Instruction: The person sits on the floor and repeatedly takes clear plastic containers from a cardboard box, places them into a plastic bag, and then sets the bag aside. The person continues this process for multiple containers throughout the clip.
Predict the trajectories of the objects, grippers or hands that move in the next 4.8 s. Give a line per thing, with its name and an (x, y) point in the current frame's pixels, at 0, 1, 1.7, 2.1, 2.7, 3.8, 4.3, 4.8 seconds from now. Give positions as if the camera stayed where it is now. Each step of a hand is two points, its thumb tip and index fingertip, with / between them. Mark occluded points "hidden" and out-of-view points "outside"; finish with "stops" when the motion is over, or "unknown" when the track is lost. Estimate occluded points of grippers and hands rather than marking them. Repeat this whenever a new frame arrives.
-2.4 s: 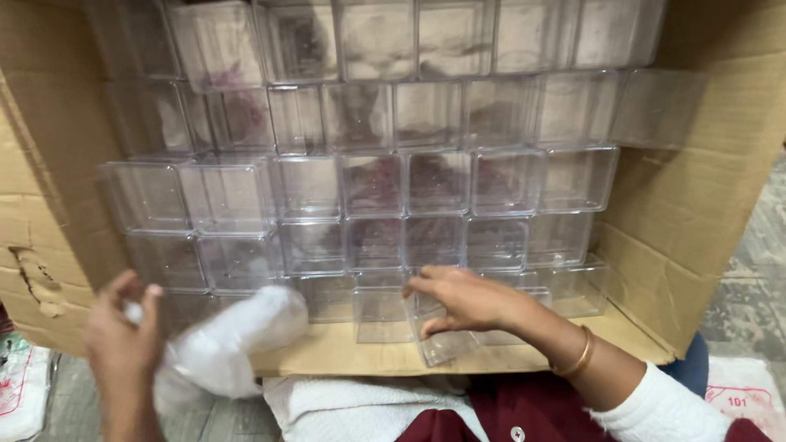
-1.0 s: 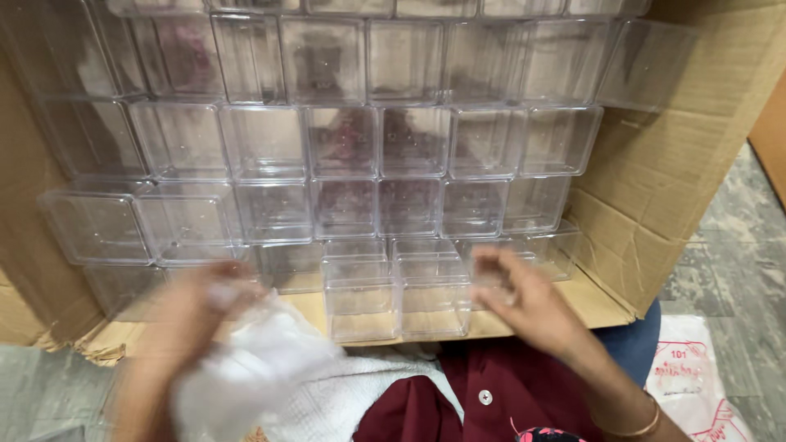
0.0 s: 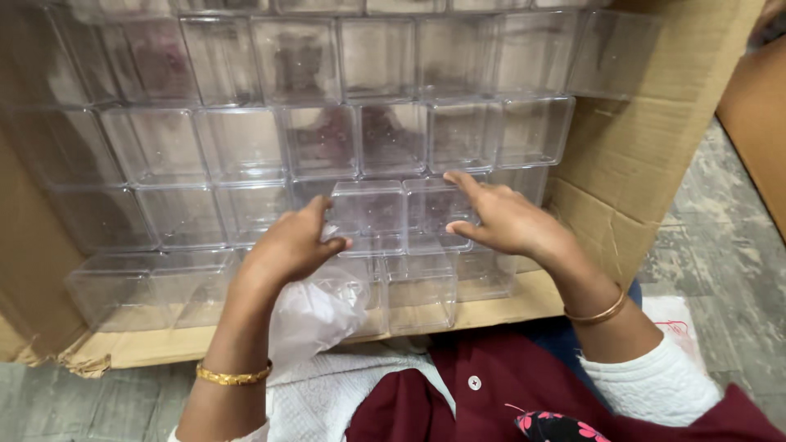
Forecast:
bunch of thin clear plastic bags: (313, 313) (244, 285) (256, 294) (305, 259) (466, 343) (475, 346) (474, 369) (497, 340)
clear square plastic container: hidden hidden (498, 285) (524, 268) (524, 268) (524, 268) (524, 268) (506, 263)
clear square plastic container: hidden hidden (282, 284) (287, 278) (297, 266) stops
left hand: (348, 242)/(329, 207) (404, 230)/(407, 177) (271, 297)/(258, 253) (404, 292)/(395, 244) (454, 280)/(448, 251) (464, 291)/(451, 272) (449, 297)/(449, 317) (457, 282)/(460, 252)
right hand: (442, 228)/(442, 167) (464, 237)/(450, 168) (511, 297)/(498, 245) (537, 228)/(518, 195) (509, 290)/(507, 286) (522, 285)/(506, 276) (529, 304)/(514, 332) (547, 266)/(528, 245)

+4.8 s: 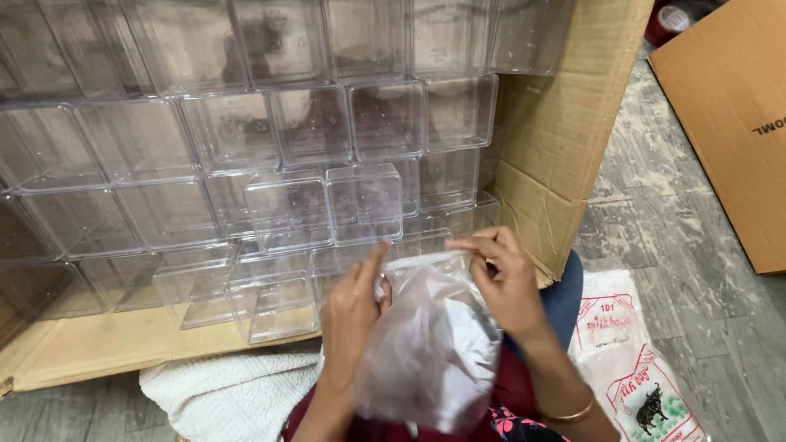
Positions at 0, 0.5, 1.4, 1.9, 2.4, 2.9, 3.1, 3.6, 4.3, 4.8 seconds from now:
bunch of thin clear plastic bags: (424, 344) (443, 347) (385, 330) (412, 339) (369, 351) (395, 355) (387, 376) (391, 360) (399, 366) (437, 316)
thin clear plastic bag: hidden hidden (714, 233) (635, 118) (635, 118) hidden hidden hidden hidden hidden
clear square plastic container: (344, 276) (344, 276) (344, 276) (344, 276) (344, 276) (344, 276) (344, 276) (348, 276) (399, 322) (692, 216)
clear square plastic container: (424, 264) (461, 322) (706, 245) (623, 152) hidden hidden hidden hidden hidden hidden
left hand: (384, 285)/(385, 253) (405, 301)/(409, 282) (378, 255)/(383, 241) (378, 273)/(414, 258) (304, 292)/(333, 253) (347, 288)/(363, 279) (303, 332)/(316, 338) (312, 293)/(311, 264) (377, 277)/(373, 268) (382, 245)/(383, 222)
right hand: (475, 261)/(454, 241) (473, 293)/(471, 279) (762, 261)/(753, 252) (691, 127)/(691, 107) (432, 278)/(422, 275) (412, 271)/(396, 260) (423, 295)/(419, 314) (404, 285)/(376, 255) (449, 282)/(409, 290) (754, 249)/(737, 214)

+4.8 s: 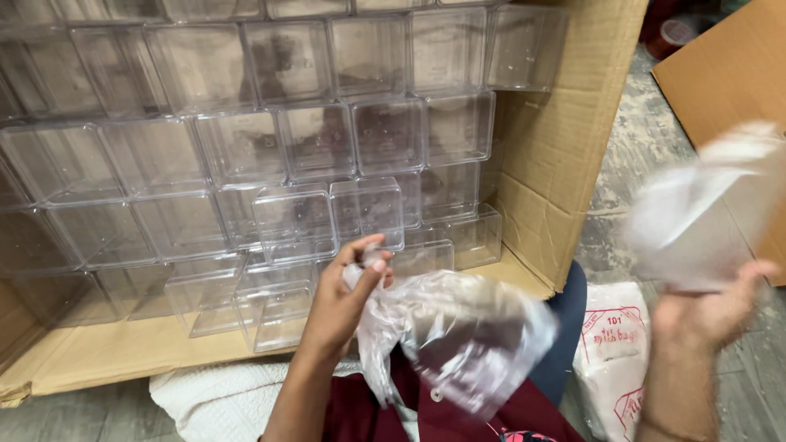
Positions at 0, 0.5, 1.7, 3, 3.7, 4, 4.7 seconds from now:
bunch of thin clear plastic bags: (436, 331) (434, 317) (376, 345) hidden (400, 307) (407, 305) (392, 310)
thin clear plastic bag: (706, 215) (614, 183) hidden hidden hidden hidden hidden
thin clear plastic bag: hidden hidden hidden (424, 294) (654, 279) (617, 172) hidden
clear square plastic container: (367, 215) (367, 215) (367, 215) (418, 269) (654, 286) (617, 178) hidden
clear square plastic container: (694, 233) (614, 187) hidden hidden hidden hidden hidden
left hand: (383, 261)/(384, 238) (380, 256)/(399, 244) (375, 300)/(386, 299) (375, 229)/(376, 225) (368, 228)/(397, 221) (364, 224)/(388, 212) (332, 252)/(356, 242)
right hand: (757, 267)/(740, 231) (650, 171)/(649, 142) (422, 268)/(409, 261) (451, 232)/(419, 238) (701, 270)/(685, 274) (689, 138)/(679, 138) (402, 328)/(407, 275)

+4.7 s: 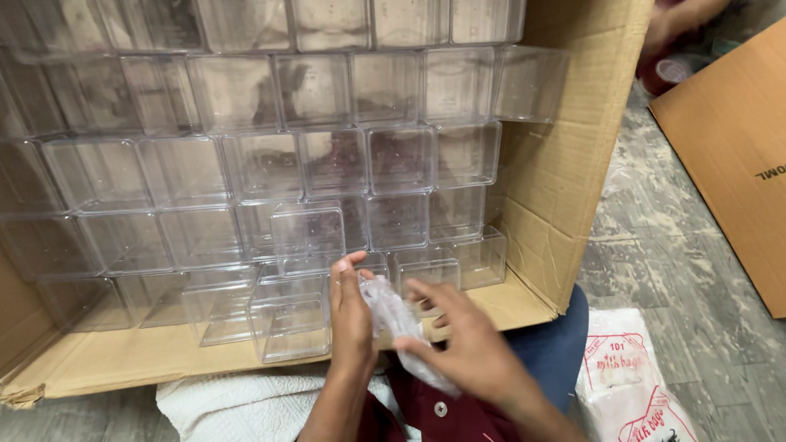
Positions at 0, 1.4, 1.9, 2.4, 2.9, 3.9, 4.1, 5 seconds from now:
bunch of thin clear plastic bags: (399, 325) (426, 293) (405, 300) hidden hidden hidden hidden hidden
thin clear plastic bag: hidden hidden hidden (474, 380) (421, 360) (346, 285) (356, 321) hidden
thin clear plastic bag: hidden hidden hidden (508, 259) (508, 259) (508, 259) (508, 259) (487, 254)
left hand: (343, 267)/(365, 258) (342, 248)/(365, 224) (386, 247)/(389, 238) (407, 345)/(397, 355) (381, 294)/(388, 276) (295, 219)/(296, 204) (329, 201)/(329, 190) (468, 236)/(471, 225)
right hand: (409, 342)/(415, 291) (473, 238)/(465, 242) (452, 262)/(443, 260) (590, 351)/(560, 362) (442, 302)/(436, 295) (367, 198)/(358, 201) (373, 233)/(347, 253) (699, 151)/(712, 125)

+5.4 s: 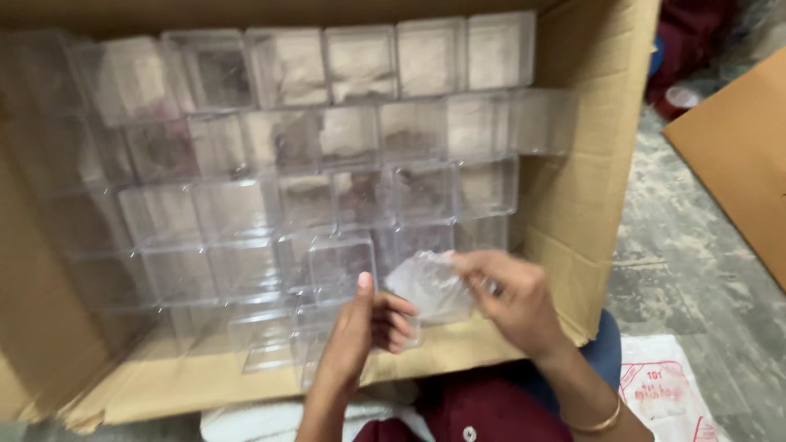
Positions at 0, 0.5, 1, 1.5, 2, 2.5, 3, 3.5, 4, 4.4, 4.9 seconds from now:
thin clear plastic bag: (430, 286) (361, 386) (348, 393) (340, 408) (355, 373) (399, 394) (700, 308) hidden hidden hidden hidden
clear square plastic container: (326, 340) (326, 340) (326, 340) (326, 340) (349, 338) (395, 376) (704, 313) hidden hidden hidden hidden
milk bags packet with cow print: (689, 440) (689, 440) (689, 440) (689, 440) (689, 440) (689, 440) (689, 440) (689, 440) (683, 370) (421, 332) (433, 348)
left hand: (375, 280)/(404, 303) (374, 315)/(388, 306) (342, 328)/(352, 318) (296, 386)/(302, 401) (307, 345)/(313, 333) (344, 336)/(347, 335) (365, 228)/(352, 219) (370, 229)/(363, 231) (406, 264)/(400, 228) (398, 420)/(405, 345) (387, 370)/(396, 355)
right hand: (457, 293)/(446, 266) (404, 336)/(397, 286) (371, 336)/(370, 329) (403, 361)/(384, 375) (393, 328)/(375, 309) (415, 338)/(392, 357) (767, 317)/(740, 325) (649, 343)/(668, 326) (769, 350)/(735, 345) (491, 350)/(461, 304) (539, 329)/(514, 311)

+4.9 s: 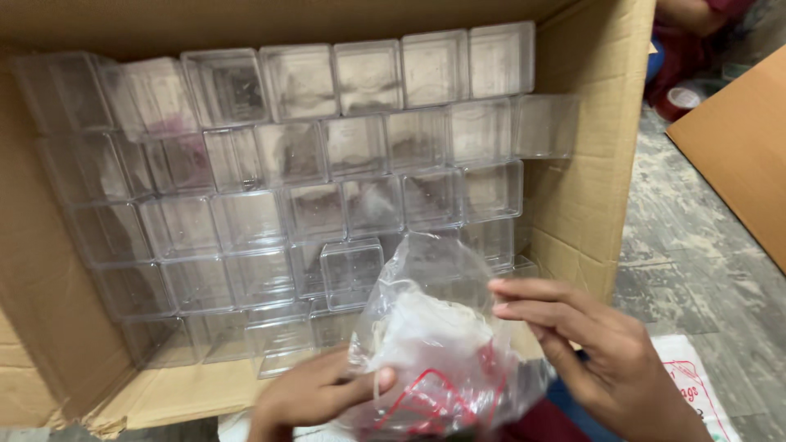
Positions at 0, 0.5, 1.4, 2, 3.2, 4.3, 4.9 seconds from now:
milk bags packet with cow print: (436, 356) (403, 384) (407, 387) (395, 385) (526, 298) (500, 282) (500, 282)
stack of white translucent bags: hidden hidden hidden hidden outside (370, 352) (343, 373)
left hand: (390, 379)/(400, 364) (365, 357)/(383, 354) (386, 379)/(406, 360) (383, 408)/(393, 380) (497, 264)/(487, 257) (340, 365)/(345, 366) (332, 333)/(337, 315)
right hand: (540, 335)/(514, 316) (511, 349)/(507, 347) (590, 350)/(579, 336) (443, 369)/(439, 348) outside (373, 317)/(373, 314) (349, 344)/(363, 343)

